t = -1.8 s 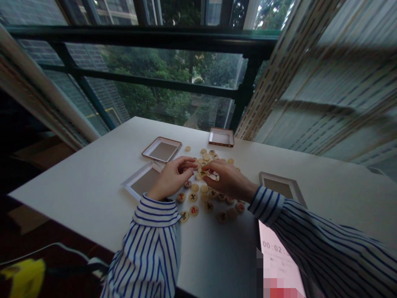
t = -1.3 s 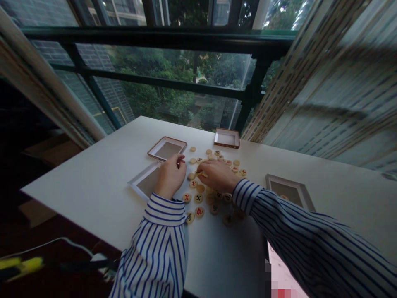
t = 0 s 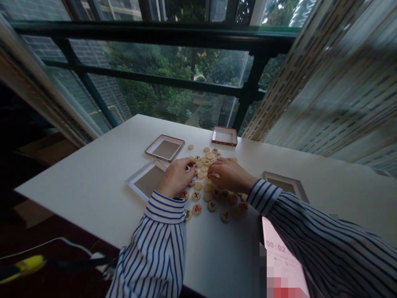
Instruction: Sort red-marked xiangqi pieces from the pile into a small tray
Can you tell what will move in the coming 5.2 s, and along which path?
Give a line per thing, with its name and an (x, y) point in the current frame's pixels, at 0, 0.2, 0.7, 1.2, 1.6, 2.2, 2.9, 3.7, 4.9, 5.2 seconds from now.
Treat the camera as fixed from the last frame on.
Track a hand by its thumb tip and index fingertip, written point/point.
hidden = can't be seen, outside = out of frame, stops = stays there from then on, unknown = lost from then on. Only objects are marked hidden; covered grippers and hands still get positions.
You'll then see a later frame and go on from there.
round wooden xiangqi piece with dark mark: hidden hidden hidden hidden hidden (208, 197) (208, 196) (205, 185) (208, 188) (210, 192)
left hand: (194, 167)/(197, 164) (199, 167)/(201, 164) (200, 195)/(203, 189) (208, 202)/(213, 197) (206, 201)/(212, 196) (207, 201)/(210, 196) (209, 199)/(209, 193) (204, 190)/(204, 182) (204, 188)/(205, 184) (208, 190)/(207, 187)
right hand: (212, 175)/(210, 176) (221, 173)/(217, 173) (234, 185)/(228, 183) (230, 179)/(225, 178) (222, 192)/(222, 193) (222, 191)/(220, 191) (224, 190)/(222, 191) (223, 202)/(223, 203) (217, 200)/(211, 191) (216, 202)/(211, 193)

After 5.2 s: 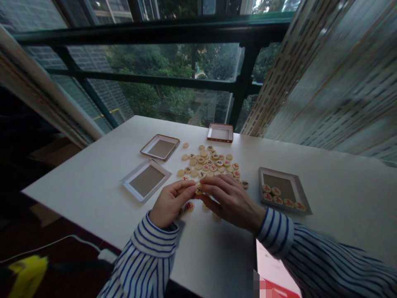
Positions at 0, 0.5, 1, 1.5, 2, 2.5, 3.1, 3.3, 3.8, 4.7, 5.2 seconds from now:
left hand: (197, 188)/(198, 184) (184, 175)/(185, 177) (183, 174)/(184, 176) (173, 156)/(174, 154) (171, 161)/(173, 157) (172, 161)/(175, 158) (182, 167)/(184, 162) (187, 172)/(188, 165) (193, 177)/(194, 168) (193, 182)/(196, 178) (194, 184)/(196, 181)
right hand: (204, 199)/(199, 191) (203, 199)/(202, 198) (202, 200)/(205, 203) (196, 187)/(196, 186) (195, 188)/(196, 188) (194, 183)/(193, 183) (193, 172)/(194, 174) (195, 169)/(194, 173) (195, 169)/(195, 176) (203, 172)/(202, 175) (206, 181)/(203, 182)

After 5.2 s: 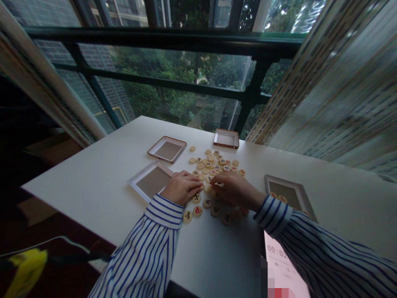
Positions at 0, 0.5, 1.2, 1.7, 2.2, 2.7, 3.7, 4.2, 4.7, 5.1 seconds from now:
left hand: (202, 189)/(203, 186) (203, 189)/(204, 187) (199, 184)/(204, 178) (203, 187)/(205, 176) (208, 186)/(208, 177) (210, 190)/(210, 182) (208, 194)/(207, 187) (208, 185)/(208, 177) (221, 163)/(223, 161) (219, 167)/(222, 163)
right hand: (215, 186)/(211, 187) (212, 192)/(209, 192) (212, 190)/(209, 190) (211, 179)/(209, 179) (210, 179)/(209, 182) (235, 168)/(231, 168) (237, 186)/(235, 185) (233, 188)/(231, 185) stops

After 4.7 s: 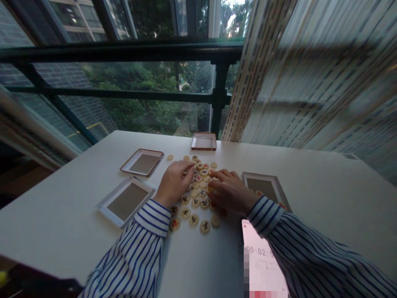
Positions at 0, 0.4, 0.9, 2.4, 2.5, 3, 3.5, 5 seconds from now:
round wooden xiangqi piece with red mark: hidden hidden hidden (209, 179) (209, 179) (210, 180) (210, 180) (252, 162)
left hand: (194, 169)/(197, 166) (193, 173)/(196, 168) (195, 175)/(199, 169) (209, 185)/(210, 176) (209, 185)/(210, 176) (209, 184)/(209, 178) (210, 184)/(209, 178) (257, 163)/(250, 158)
right hand: (210, 193)/(210, 189) (211, 192)/(212, 190) (210, 188)/(208, 183) (212, 178)/(210, 186) (212, 178)/(210, 185) (214, 178)/(213, 184) (240, 182)/(234, 183) (272, 174)/(262, 175)

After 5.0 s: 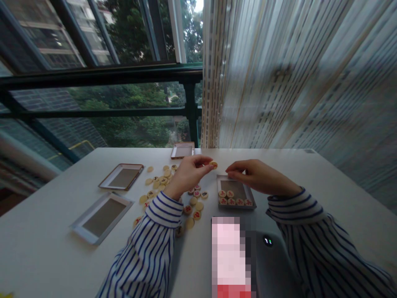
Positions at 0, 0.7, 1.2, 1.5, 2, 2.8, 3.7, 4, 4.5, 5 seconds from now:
round wooden xiangqi piece with red mark: (214, 165) (225, 165) (228, 166) (229, 170) (227, 167) (228, 171) (232, 175) (232, 176) (231, 178) (231, 181)
left hand: (217, 165)/(214, 162) (226, 165)/(225, 164) (230, 166)/(228, 166) (230, 167)/(228, 168) (229, 168)/(227, 165) (229, 169)/(228, 170) (231, 173)/(230, 178) (229, 173)/(231, 177) (229, 176)/(231, 178) (229, 180)/(231, 181)
right hand: (230, 174)/(225, 176) (229, 168)/(227, 168) (228, 167)/(227, 167) (231, 169)/(228, 169) (228, 170)/(227, 168) (231, 170)/(227, 170) (234, 178)/(230, 175) (233, 179)/(231, 176) (232, 181)/(231, 179) (234, 185)/(232, 184)

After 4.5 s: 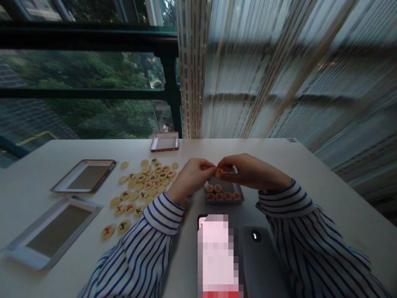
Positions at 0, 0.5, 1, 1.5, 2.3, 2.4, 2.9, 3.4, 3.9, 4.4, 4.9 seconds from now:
round wooden xiangqi piece with red mark: (218, 172) (219, 175) (225, 179) (226, 185) (225, 186) stops
left hand: (217, 169)/(218, 172) (217, 173)/(218, 175) (211, 172)/(211, 173) (204, 172)/(203, 169) (202, 177)/(203, 172) (202, 177)/(203, 172) (202, 178)/(204, 172) (203, 178)/(204, 172) (203, 178)/(204, 172) (203, 177)/(203, 170) (194, 164)/(193, 158)
right hand: (220, 176)/(219, 173) (222, 179)/(220, 178) (226, 182)/(225, 182) (229, 186)/(228, 187) (229, 186)/(226, 186) (229, 186)/(226, 187) (230, 187)/(226, 188) (232, 188)/(227, 190) (229, 188)/(227, 189) (231, 184)/(227, 180) (224, 170)/(224, 171)

